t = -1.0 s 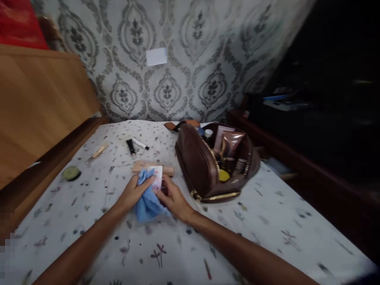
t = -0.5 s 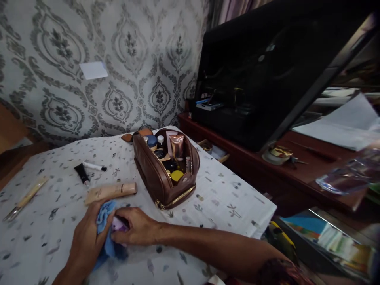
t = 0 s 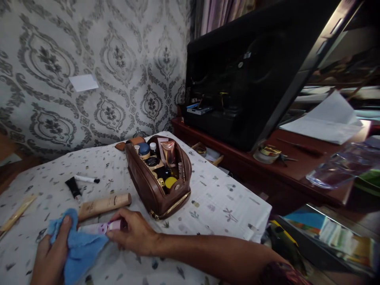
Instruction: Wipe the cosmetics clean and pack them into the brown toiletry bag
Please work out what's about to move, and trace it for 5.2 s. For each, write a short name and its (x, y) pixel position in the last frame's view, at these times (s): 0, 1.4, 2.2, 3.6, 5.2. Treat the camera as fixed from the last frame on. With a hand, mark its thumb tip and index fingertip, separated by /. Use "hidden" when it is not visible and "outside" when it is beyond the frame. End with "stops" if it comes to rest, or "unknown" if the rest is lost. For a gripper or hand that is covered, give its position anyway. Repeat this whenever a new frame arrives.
blue cleaning cloth: hidden (84, 256) outside (90, 263) hidden
white and purple tube with pink cap: (102, 228) (107, 227) (94, 247) (144, 208) (173, 181)
right hand: (105, 237)/(108, 226) (101, 229)/(109, 226) (99, 240)/(98, 223) (146, 213)/(145, 190) (177, 179)/(170, 177)

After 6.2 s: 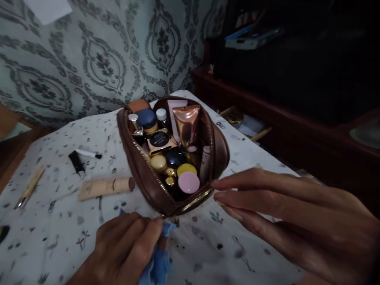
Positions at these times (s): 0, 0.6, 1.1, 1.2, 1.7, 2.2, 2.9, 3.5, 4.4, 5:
blue cleaning cloth: (160, 257) (80, 200) (53, 202) (52, 198) (65, 219) (19, 221) (59, 215) (87, 239) (82, 252) (82, 256)
slim beige tube with metallic cap: (31, 187) (31, 187) (37, 178) (40, 180) (79, 191) (75, 196) (77, 215) (101, 222) (103, 230) (98, 234)
slim beige tube with metallic cap: (28, 188) (28, 188) hidden hidden hidden hidden (76, 212) (103, 222) (104, 231) (101, 233)
left hand: (152, 237)/(166, 217) (75, 188)/(77, 183) (34, 193)/(34, 188) (35, 194)/(36, 187) (58, 192)/(64, 188) (30, 185)/(35, 193) (55, 216)/(69, 208) (88, 234)/(94, 226) (87, 244)/(95, 231) (78, 260)/(91, 229)
right hand: (230, 211)/(212, 202) (124, 264)/(125, 276) (114, 224)/(107, 220) (115, 223)/(107, 216) (117, 224)/(109, 224) (116, 225)/(109, 226) (113, 228)/(105, 223) (96, 230)/(107, 218) (101, 237)/(112, 223) (95, 249)/(115, 230)

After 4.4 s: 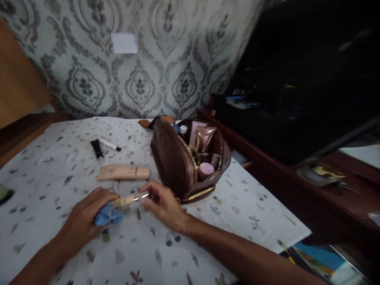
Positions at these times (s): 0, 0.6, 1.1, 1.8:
blue cleaning cloth: (107, 215) (110, 216) (109, 212) (113, 227)
slim beige tube with metallic cap: (129, 199) (128, 199) (129, 197) (143, 212)
slim beige tube with metallic cap: (128, 202) (129, 202) (129, 200) (141, 217)
left hand: (114, 208)/(118, 201) (108, 217)/(118, 197) (111, 202)/(120, 193) (119, 213)/(128, 200)
right hand: (138, 197)/(141, 193) (141, 198)/(146, 197) (143, 206)/(141, 203) (158, 219)/(161, 229)

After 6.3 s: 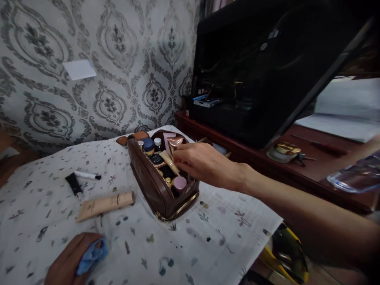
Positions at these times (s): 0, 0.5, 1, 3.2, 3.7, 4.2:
blue cleaning cloth: (92, 255) (93, 251) (74, 208) hidden hidden hidden
black tube with silver cap: (74, 184) (74, 184) (68, 181) (119, 237) (118, 240) (118, 235)
left hand: (91, 250)/(100, 237) (93, 244)/(101, 242) (78, 191)/(77, 185) unknown
right hand: (176, 161)/(181, 168) (121, 250)/(129, 260) (112, 244)/(112, 256) (136, 256)/(137, 251) (137, 260)/(132, 234) (140, 252)/(133, 231)

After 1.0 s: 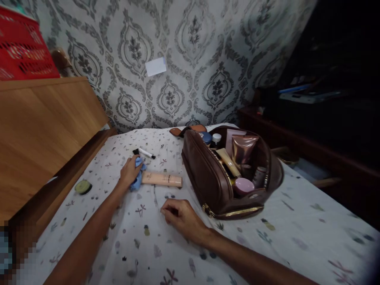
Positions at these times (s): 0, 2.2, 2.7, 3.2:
black tube with silver cap: (137, 154) (171, 209) (169, 210) (170, 206)
right hand: (164, 211)/(164, 219) (183, 231)/(183, 227) (182, 234)/(179, 213) (186, 230)/(181, 210)

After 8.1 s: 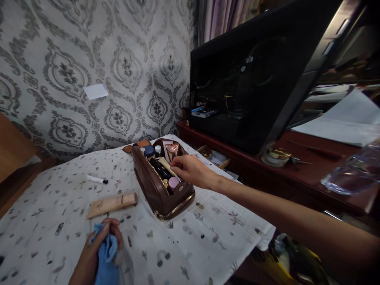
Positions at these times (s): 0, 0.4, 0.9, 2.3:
blue cleaning cloth: (107, 255) (105, 275) (109, 234) (99, 222)
small white tube with black cap: (97, 179) (97, 179) (97, 179) (92, 169)
left hand: (113, 220)/(116, 224) (112, 219)/(117, 225) (118, 212)/(122, 198) (94, 206)/(96, 195)
right hand: (173, 168)/(171, 172) (158, 173)/(159, 180) (124, 208)/(112, 202) (96, 179)/(98, 178)

